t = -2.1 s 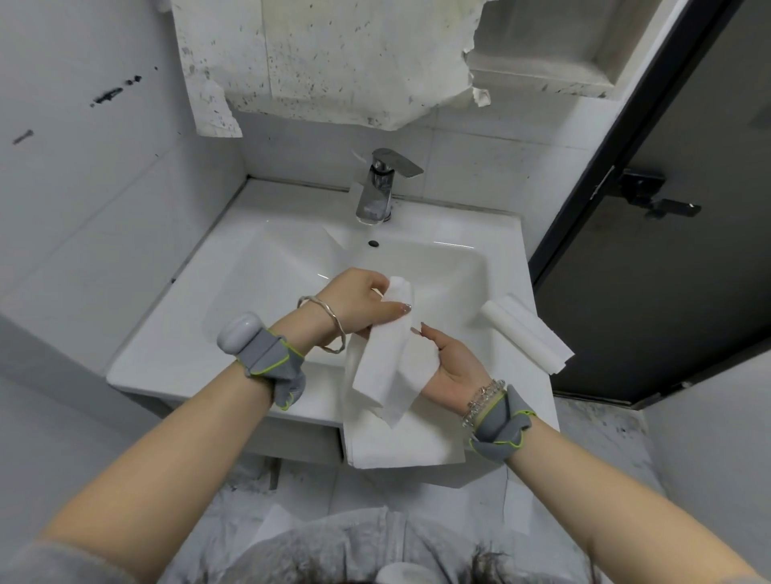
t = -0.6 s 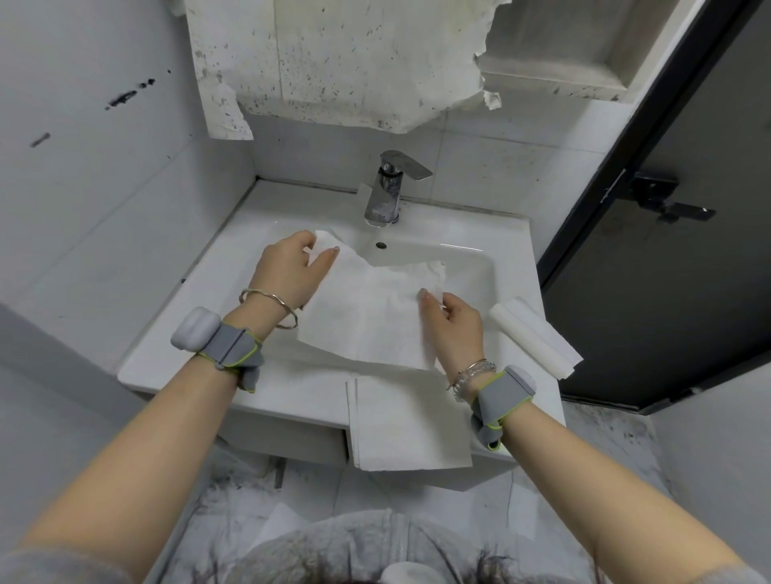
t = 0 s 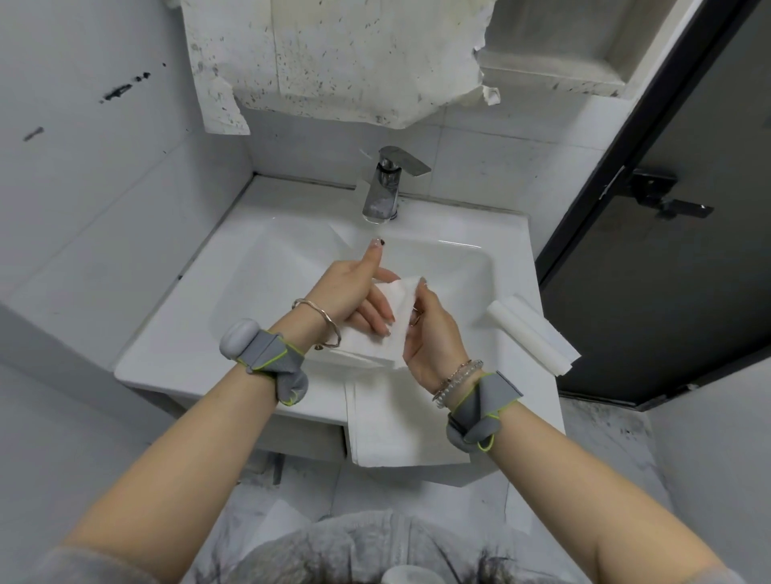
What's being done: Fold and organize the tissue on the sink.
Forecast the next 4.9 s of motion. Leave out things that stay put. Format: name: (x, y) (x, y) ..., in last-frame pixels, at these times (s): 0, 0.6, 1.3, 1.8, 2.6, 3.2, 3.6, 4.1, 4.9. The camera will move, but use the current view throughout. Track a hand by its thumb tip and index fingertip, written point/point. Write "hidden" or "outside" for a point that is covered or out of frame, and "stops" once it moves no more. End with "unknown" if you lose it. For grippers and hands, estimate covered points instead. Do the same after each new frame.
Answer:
white tissue sheet: (383, 328) (396, 286) (401, 347) (403, 407) stops
white tissue sheet: (352, 222) (352, 222) (352, 222) (352, 222) (352, 222) (352, 222) (352, 222) (359, 215) (341, 250)
left hand: (383, 235)/(402, 280) (308, 272)/(332, 303) (378, 316)/(384, 318) (374, 372)/(349, 390) (350, 338)/(339, 357) (305, 203)/(300, 209) (319, 186)/(309, 205) (351, 193)/(330, 208) (350, 235)/(346, 252)
right hand: (415, 279)/(382, 290) (416, 288)/(408, 277) (445, 312)/(430, 325) (435, 377)/(449, 387) (436, 335)/(442, 335) (388, 238)/(382, 243) (373, 239)/(372, 242) (362, 230)/(364, 234) (350, 250)/(351, 261)

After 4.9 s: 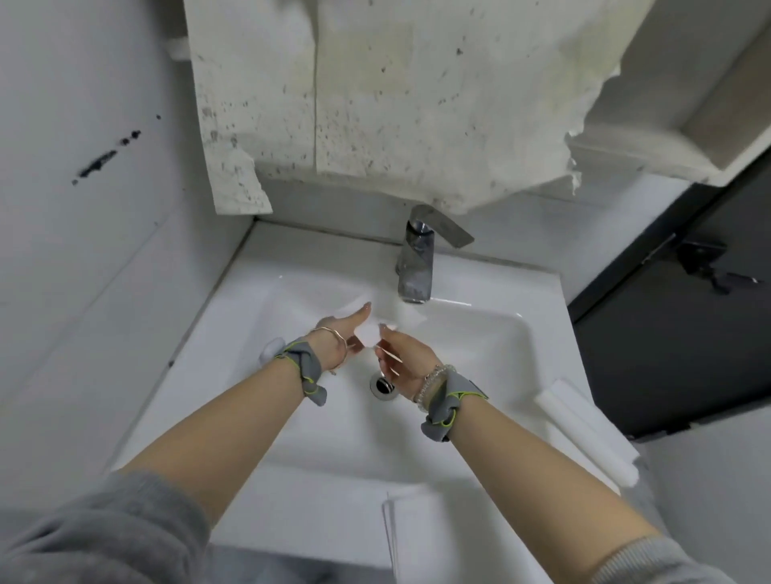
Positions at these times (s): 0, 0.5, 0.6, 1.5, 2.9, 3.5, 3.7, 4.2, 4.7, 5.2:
white tissue sheet: (364, 323) (400, 434) (412, 455) (459, 548) (466, 554) (466, 554) (466, 554) (466, 554) hidden hidden
rolled white tissue: (587, 434) (587, 434) (587, 434) (587, 434) (587, 434) (599, 433) (603, 428) (537, 446) (462, 534) (446, 538)
left hand: (374, 305)/(366, 320) (398, 416)/(400, 411) (417, 441)/(415, 437) (410, 498)/(392, 511) (550, 357)/(539, 366) (563, 393)/(556, 393) (559, 393)/(555, 394) (497, 410)/(510, 417) (423, 518)/(405, 508) (394, 529)/(345, 539)
right hand: (377, 326)/(375, 336) (464, 389)/(403, 413) (450, 415)/(412, 432) (498, 514)/(508, 524) (639, 443)/(640, 452) (615, 455)/(603, 469) (634, 443)/(625, 443) (575, 432)/(572, 438) (485, 504)/(494, 491) (469, 496)/(489, 452)

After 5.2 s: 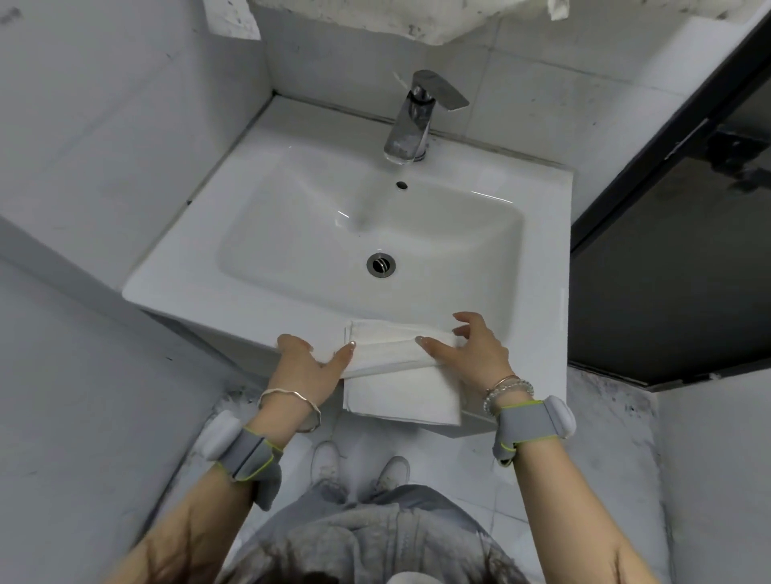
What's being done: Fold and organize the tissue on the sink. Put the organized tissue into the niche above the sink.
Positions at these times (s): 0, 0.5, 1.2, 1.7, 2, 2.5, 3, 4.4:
stack of folded white tissues: (402, 382) (407, 388) (397, 378) (456, 273) (464, 236) (557, 125) outside outside
rolled white tissue: (392, 356) (403, 359) (407, 347) (461, 225) (469, 205) (569, 89) outside outside
left hand: (350, 343)/(310, 344) (365, 351)/(370, 366) (381, 326)/(377, 336) (416, 206)/(442, 212) (436, 177)/(434, 184) (522, 53)/(524, 81) outside outside
right hand: (421, 335)/(453, 313) (420, 334)/(432, 316) (431, 319)/(429, 317) (505, 236)/(480, 243) (562, 172)/(481, 186) (608, 83)/(599, 76) outside outside

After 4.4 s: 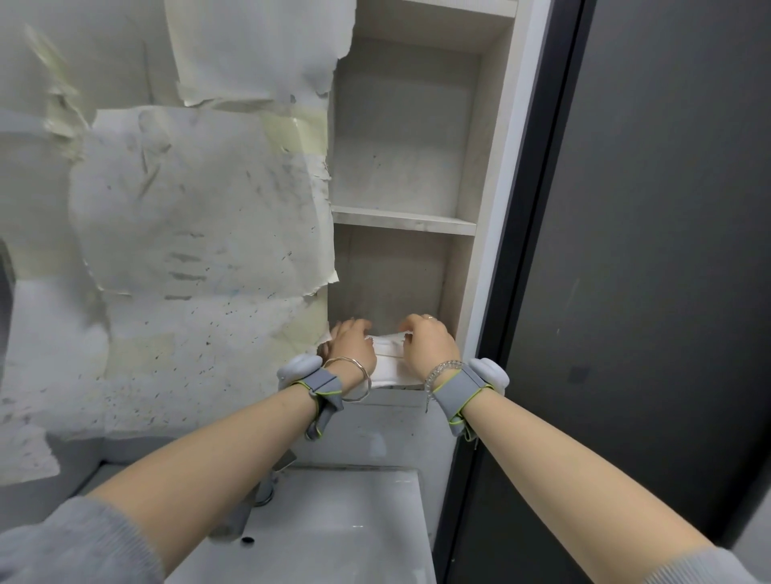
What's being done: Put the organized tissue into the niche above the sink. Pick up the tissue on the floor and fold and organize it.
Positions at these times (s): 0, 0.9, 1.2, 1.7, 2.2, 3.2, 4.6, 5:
rolled white tissue: (389, 346) (366, 356) (366, 356) (366, 356) hidden hidden hidden hidden
left hand: (367, 337)/(368, 325) (294, 420)/(298, 415) outside outside unknown
right hand: (413, 335)/(403, 325) (360, 397)/(349, 387) (268, 508)/(260, 499) outside unknown

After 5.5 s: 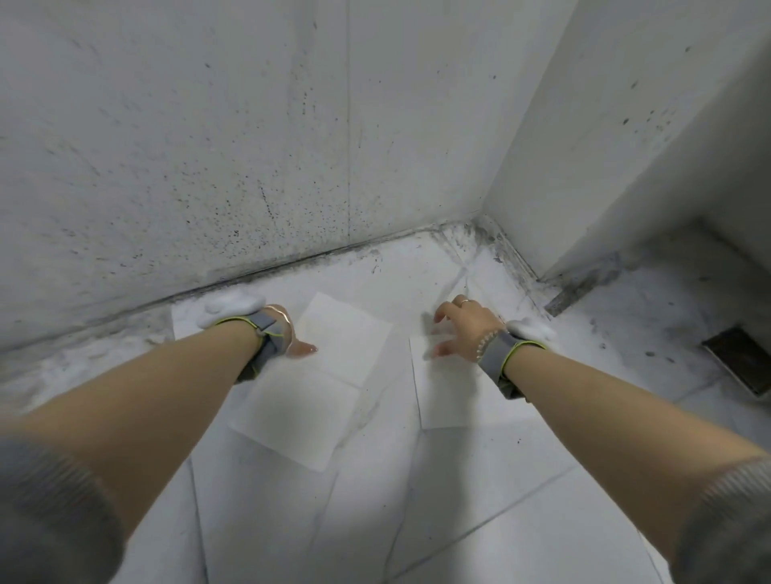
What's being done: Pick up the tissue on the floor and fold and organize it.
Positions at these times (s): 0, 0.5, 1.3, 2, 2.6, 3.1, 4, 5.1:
white tissue sheet: (313, 379) (320, 380) (338, 300) (382, 264) (383, 277) (377, 281) (336, 269) (386, 343)
white tissue sheet: (470, 383) (476, 382) (471, 346) (453, 310) (453, 331) (440, 332) (433, 285) (415, 251)
left hand: (316, 338)/(274, 338) (306, 352)/(284, 351) (347, 252)/(331, 259) (376, 220)/(365, 226) (362, 200)/(373, 234) (373, 240)/(379, 251) (326, 231)/(323, 244) (382, 255)/(414, 273)
right hand: (428, 352)/(437, 317) (410, 368)/(417, 326) (457, 275)/(463, 278) (425, 247)/(429, 250) (427, 252)/(431, 257) (422, 251)/(419, 262) (409, 276)/(408, 237) (464, 185)/(453, 187)

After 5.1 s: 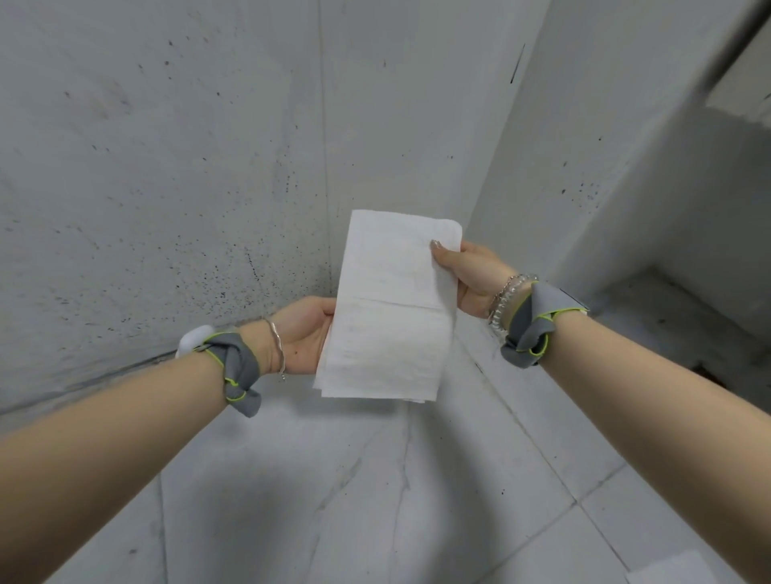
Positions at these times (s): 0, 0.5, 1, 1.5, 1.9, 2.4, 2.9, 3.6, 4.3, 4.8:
white tissue sheet: (361, 395) (366, 405) (361, 411) (352, 378) (352, 380) (353, 382) (346, 381) (347, 380) (374, 365) (382, 366)
white tissue sheet: (389, 306) (393, 321) (385, 326) (355, 327) (351, 333) (366, 339) (360, 337) (361, 337) (375, 340) (383, 356)
left hand: (357, 311)/(387, 326) (353, 288)/(389, 319) (362, 331)/(378, 344) (330, 309)/(354, 311) (325, 309)/(352, 311) (345, 314)/(371, 322) (338, 313)/(362, 317) (338, 313)/(364, 318) (346, 316)/(377, 326) (359, 324)/(374, 340)
right hand: (429, 247)/(419, 249) (439, 268)/(434, 272) (427, 275)/(424, 271) (401, 297)/(387, 284) (426, 341)/(399, 345) (415, 289)/(409, 304) (419, 290)/(408, 314) (413, 300)/(408, 330) (405, 308)/(414, 309) (408, 326)/(411, 329)

